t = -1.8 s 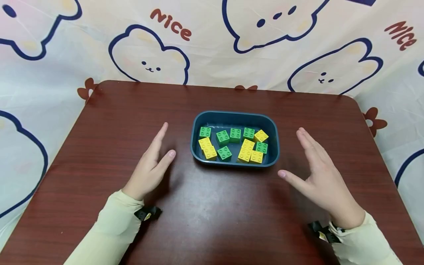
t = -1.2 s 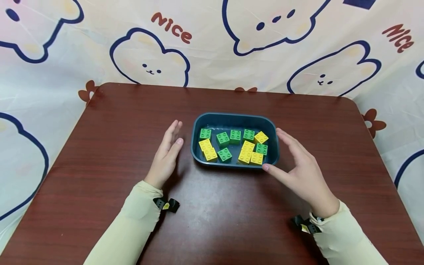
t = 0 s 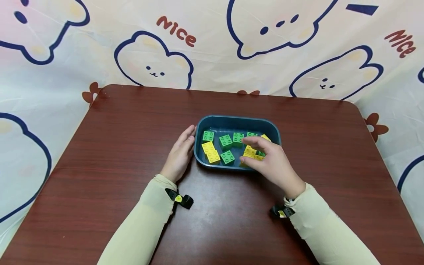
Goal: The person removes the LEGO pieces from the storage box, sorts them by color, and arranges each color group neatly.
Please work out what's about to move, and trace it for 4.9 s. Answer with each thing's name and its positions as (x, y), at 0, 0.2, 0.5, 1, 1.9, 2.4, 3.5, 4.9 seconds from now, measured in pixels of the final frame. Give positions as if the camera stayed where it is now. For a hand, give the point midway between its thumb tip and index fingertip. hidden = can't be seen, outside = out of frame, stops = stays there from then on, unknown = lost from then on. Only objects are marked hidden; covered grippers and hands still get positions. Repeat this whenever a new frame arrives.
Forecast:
yellow square LEGO brick: (213, 157) (213, 157) (213, 157) (213, 157) (213, 157) (212, 157) (215, 152) (220, 171)
dark teal plastic storage box: (238, 143) (238, 143) (238, 143) (238, 143) (238, 143) (238, 143) (240, 144) (241, 134)
left hand: (189, 131) (192, 132) (193, 133) (194, 134) (194, 134) (194, 134) (194, 134) (195, 124)
right hand: (236, 150) (233, 150) (227, 150) (215, 153) (210, 155) (209, 156) (213, 150) (217, 171)

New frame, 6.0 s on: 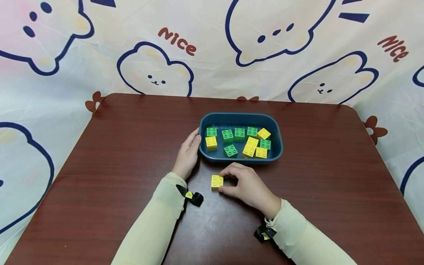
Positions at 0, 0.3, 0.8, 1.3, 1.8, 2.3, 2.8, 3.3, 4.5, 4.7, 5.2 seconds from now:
right hand: (214, 183) (215, 181) (215, 171) (213, 156) (211, 147) (210, 143) (208, 142) (207, 144) (207, 142) (209, 141) (217, 149)

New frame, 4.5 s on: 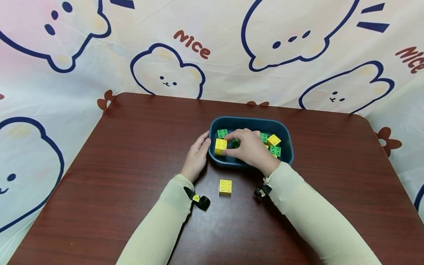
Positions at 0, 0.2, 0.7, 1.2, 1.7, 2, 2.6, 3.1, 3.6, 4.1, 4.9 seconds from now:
yellow square LEGO brick: (221, 146) (223, 146) (229, 153) (234, 167) (238, 175) (241, 176) (241, 184) (238, 187) stops
right hand: (217, 145) (220, 145) (228, 153) (233, 169) (238, 176) (240, 177) (238, 185) (236, 188) (235, 190) (237, 186) (256, 164)

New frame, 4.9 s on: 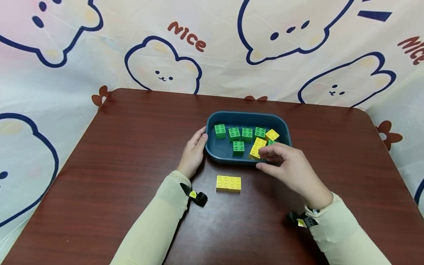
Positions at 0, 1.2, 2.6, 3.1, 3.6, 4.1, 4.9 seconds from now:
yellow square LEGO brick: (255, 152) (246, 150) (245, 150) (245, 146) (247, 151) (250, 167) (249, 182)
right hand: (254, 160) (245, 149) (244, 147) (244, 144) (248, 150) (252, 167) (250, 181)

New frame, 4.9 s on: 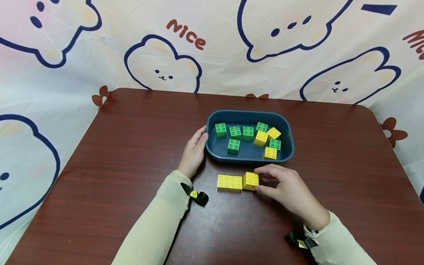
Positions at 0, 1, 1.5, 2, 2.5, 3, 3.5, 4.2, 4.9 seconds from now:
right hand: (251, 180) (245, 184) (245, 185) (247, 185) (250, 182) (255, 177) (262, 170) (263, 156) (262, 150)

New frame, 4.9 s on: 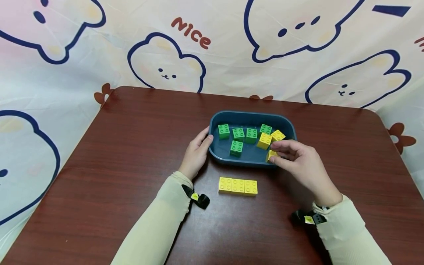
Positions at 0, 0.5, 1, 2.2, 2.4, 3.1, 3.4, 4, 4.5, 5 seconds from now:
yellow square LEGO brick: (264, 141) (264, 141) (264, 141) (263, 142) (263, 142) (262, 144) (262, 143) (262, 144) (265, 153) (268, 168)
right hand: (266, 152) (266, 145) (267, 139) (262, 138) (261, 139) (259, 140) (261, 139) (262, 140) (266, 151) (269, 167)

